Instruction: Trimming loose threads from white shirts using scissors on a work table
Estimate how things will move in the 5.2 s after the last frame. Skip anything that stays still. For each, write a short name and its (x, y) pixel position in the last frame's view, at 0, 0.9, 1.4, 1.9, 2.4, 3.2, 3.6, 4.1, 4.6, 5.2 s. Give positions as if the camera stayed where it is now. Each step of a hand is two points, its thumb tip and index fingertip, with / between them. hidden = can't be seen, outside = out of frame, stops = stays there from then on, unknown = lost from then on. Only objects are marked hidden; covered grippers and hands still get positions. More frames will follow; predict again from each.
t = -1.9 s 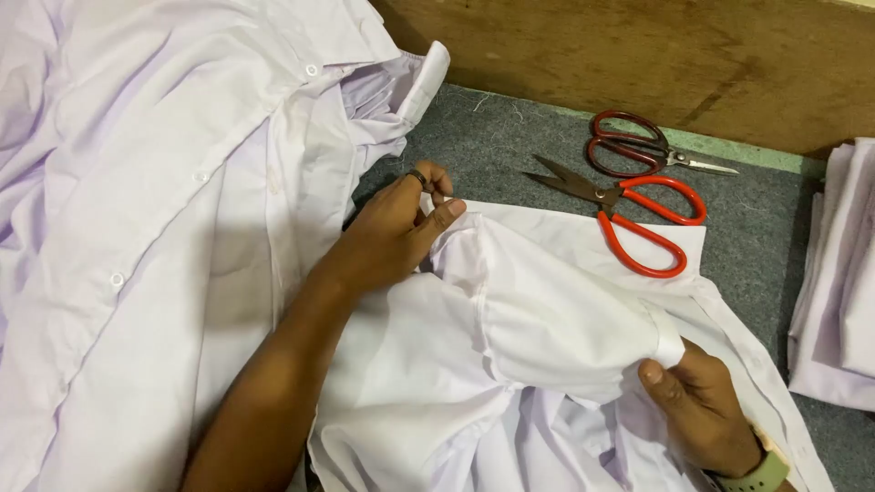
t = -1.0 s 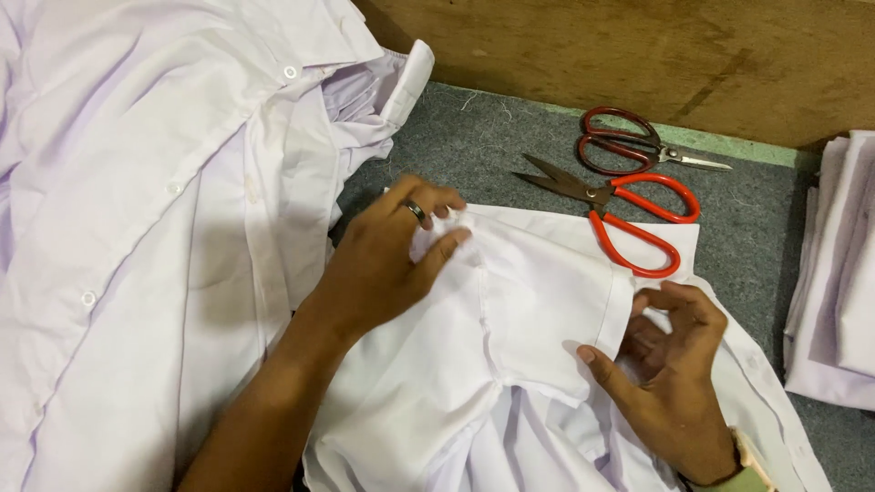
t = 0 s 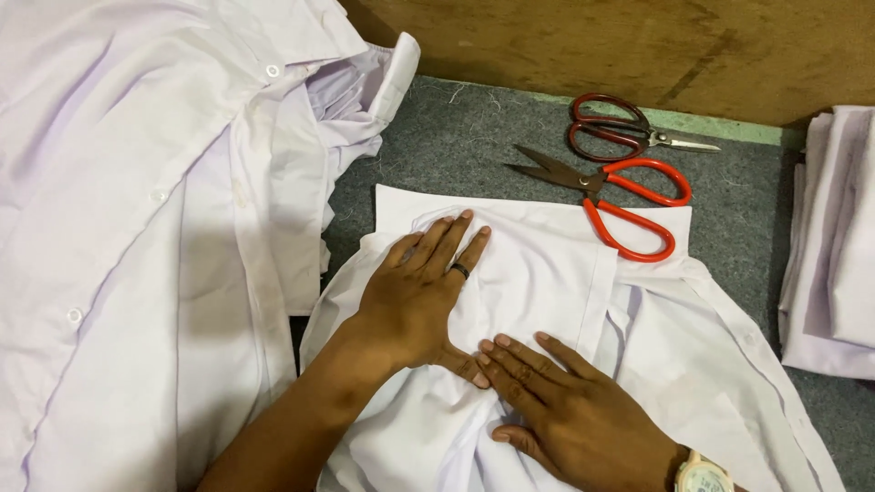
white short-sleeved collared shirt: (526, 335) (527, 329) (523, 345) (541, 374) (528, 368) (530, 348) (533, 340) (529, 330) stops
large bright red-handled scissors: (591, 184) (591, 184) (591, 184) (593, 186) (639, 156) (609, 350) (610, 344) (617, 399) (572, 410) (572, 411)
left hand: (483, 388)/(483, 231) (479, 343)/(475, 212) (492, 279)/(484, 203) (522, 383)/(513, 345) (476, 368)/(492, 360) (487, 352)/(523, 330) (487, 348)/(540, 291) (477, 320)/(515, 279) (475, 324)/(511, 280) (477, 331)/(514, 284)
right hand: (491, 433)/(479, 360) (509, 406)/(506, 364) (535, 398)/(521, 360) (619, 218)/(614, 168) (652, 198)/(682, 134) (607, 397)/(617, 327) (599, 388)/(612, 328) (681, 415)/(596, 366) (617, 416)/(594, 424) (617, 412)/(587, 424)

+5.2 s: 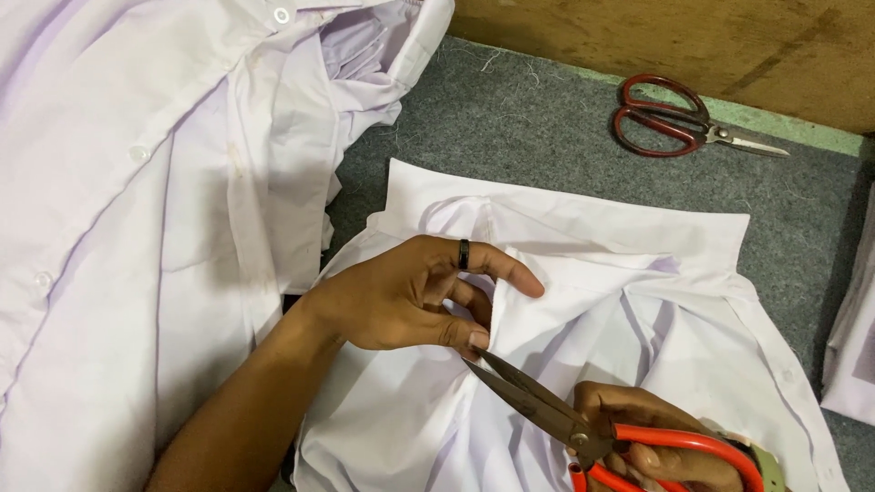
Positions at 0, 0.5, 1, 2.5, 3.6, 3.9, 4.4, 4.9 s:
left hand: (490, 345)/(539, 294) (489, 345)/(538, 293) (492, 350)/(534, 293) (493, 351)/(538, 293) (493, 358)/(537, 302) (490, 356)/(532, 304) (496, 352)/(515, 314) (499, 343)/(514, 311)
right hand: (641, 455)/(600, 453) (641, 457)/(606, 455) (649, 455)/(610, 451) (643, 464)/(598, 456) (651, 456)/(602, 452) stops

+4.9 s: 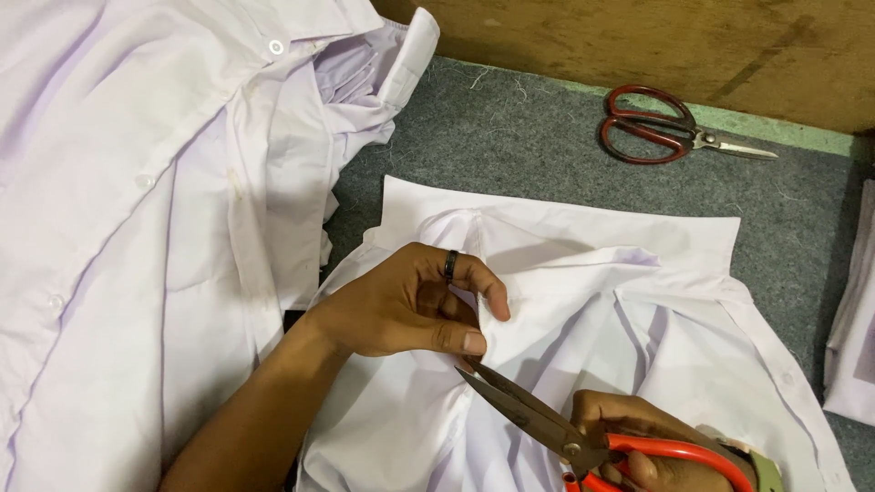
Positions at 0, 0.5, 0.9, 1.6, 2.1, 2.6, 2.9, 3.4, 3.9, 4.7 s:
large bright red-handled scissors: (578, 451) (579, 449) (580, 455) (576, 451) (573, 480) (565, 486) (572, 483) (601, 458) (608, 402) (602, 356)
left hand: (484, 350)/(500, 319) (485, 348)/(500, 318) (482, 350)/(501, 319) (483, 347)/(499, 317) (474, 344)/(494, 316) (484, 320)/(495, 287) (490, 295)/(488, 277) (494, 305)/(509, 252) (496, 287)/(520, 284) (507, 286)/(517, 289)
right hand: (641, 462)/(599, 464) (641, 466)/(596, 460) (647, 476)/(596, 463) (637, 472)/(594, 460) outside/(589, 486) outside/(584, 491) outside/(580, 482) (639, 491)/(585, 456) (628, 471)/(605, 396) (602, 396)/(624, 345)

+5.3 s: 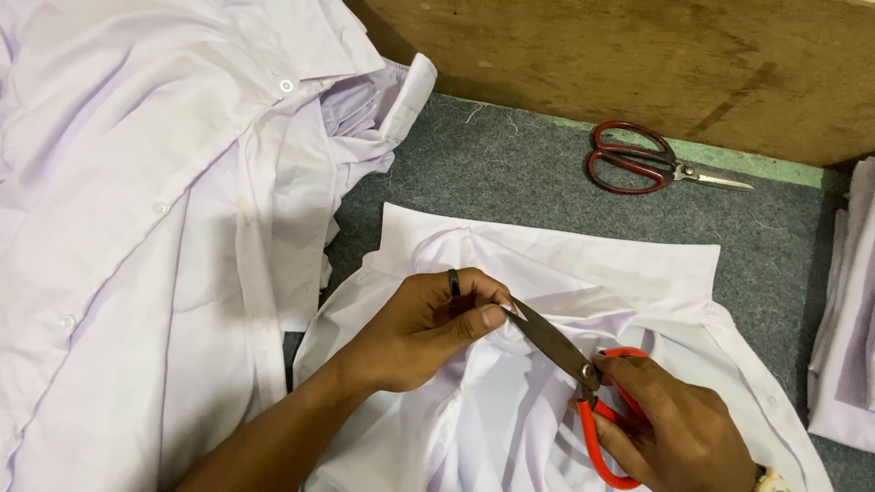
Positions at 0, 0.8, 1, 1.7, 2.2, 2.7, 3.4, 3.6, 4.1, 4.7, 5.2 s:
large bright red-handled scissors: (588, 374) (583, 375) (582, 375) (580, 376) (578, 373) (580, 376) (579, 375) (580, 374) (580, 373) (582, 372) (601, 363)

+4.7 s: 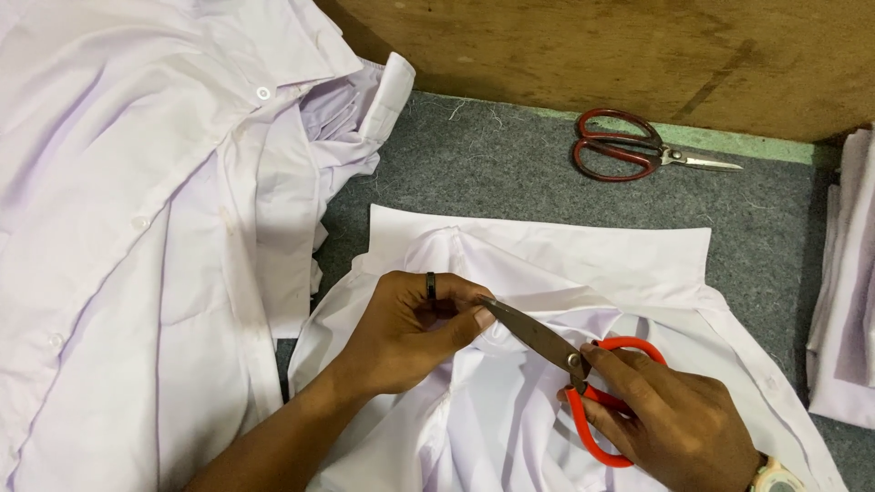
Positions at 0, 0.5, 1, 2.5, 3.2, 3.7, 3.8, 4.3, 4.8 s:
large bright red-handled scissors: (576, 364) (595, 353) (701, 263) (582, 370) (584, 366) (583, 367) (583, 365) (728, 259) (723, 262)
left hand: (489, 315)/(494, 316) (490, 307)/(493, 304) (492, 316)/(506, 311) (494, 329)/(494, 314) (496, 328)/(496, 314) (495, 329)/(496, 313) (497, 328)/(495, 313) (453, 291)/(471, 265) (349, 222)/(353, 209)
right hand: (580, 396)/(596, 352) (589, 401)/(607, 344) (707, 295)/(703, 277) (585, 414)/(599, 356) (591, 408)/(602, 355) (592, 409)/(601, 357) (593, 408)/(603, 356) (747, 280)/(715, 299) (741, 278)/(686, 279)

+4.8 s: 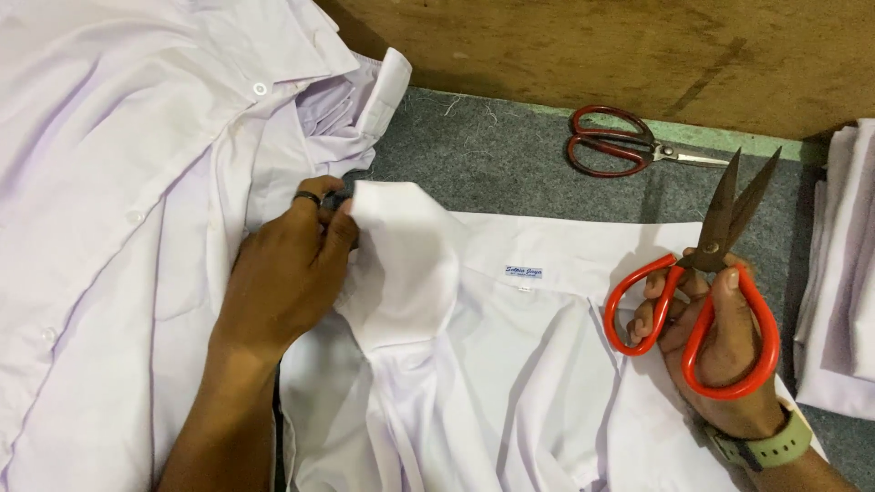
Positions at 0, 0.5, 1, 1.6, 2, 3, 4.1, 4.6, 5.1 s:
large bright red-handled scissors: (710, 254) (704, 257) (699, 259) (696, 262) (681, 279) (650, 317) (651, 299) (659, 302) (709, 288)
left hand: (344, 215)/(348, 203) (405, 254)/(382, 264) (393, 245)/(417, 229) (433, 319)/(441, 301) (425, 305)/(409, 300) (460, 313)/(484, 311) unknown
right hand: (726, 269)/(674, 272) (717, 278)/(690, 276) (710, 280)/(683, 288) (706, 287)/(683, 286) (683, 316)/(669, 283) (623, 349)/(613, 313) (625, 329)/(612, 299) (629, 330)/(617, 301) (681, 319)/(667, 287)

